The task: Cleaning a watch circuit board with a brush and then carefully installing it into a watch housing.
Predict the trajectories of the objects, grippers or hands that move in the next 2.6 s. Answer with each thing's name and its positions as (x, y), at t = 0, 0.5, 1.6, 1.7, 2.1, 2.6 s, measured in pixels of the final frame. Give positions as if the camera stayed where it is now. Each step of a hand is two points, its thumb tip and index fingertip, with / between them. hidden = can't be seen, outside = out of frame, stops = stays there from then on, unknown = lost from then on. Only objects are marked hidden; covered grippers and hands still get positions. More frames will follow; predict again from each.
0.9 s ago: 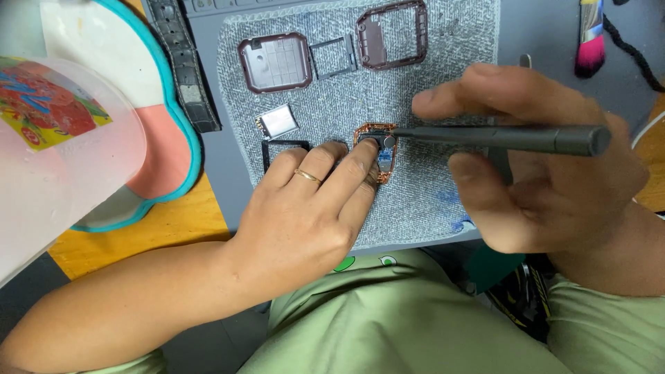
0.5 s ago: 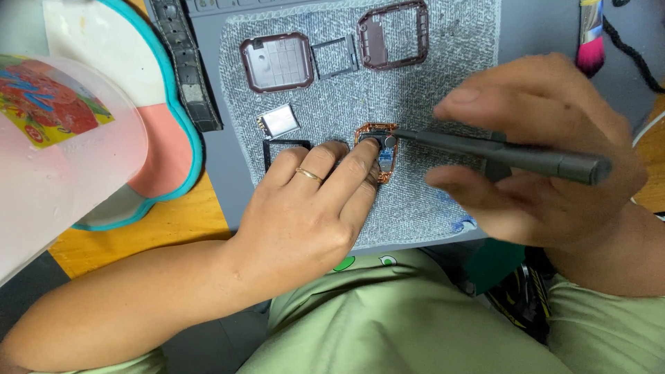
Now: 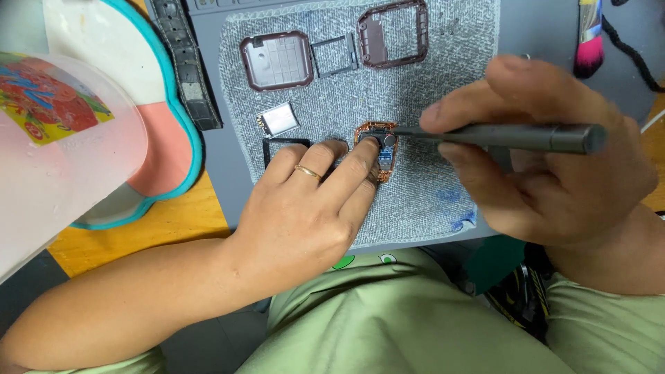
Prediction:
dark gray precision screwdriver: (501, 136) (500, 154) (505, 155) (501, 161) (510, 143) (502, 141)
right hand: (447, 155)/(492, 70) (432, 166)/(450, 99) (424, 167)/(453, 132) (417, 170)/(454, 135) (444, 151)/(500, 60) (438, 155)/(459, 90)

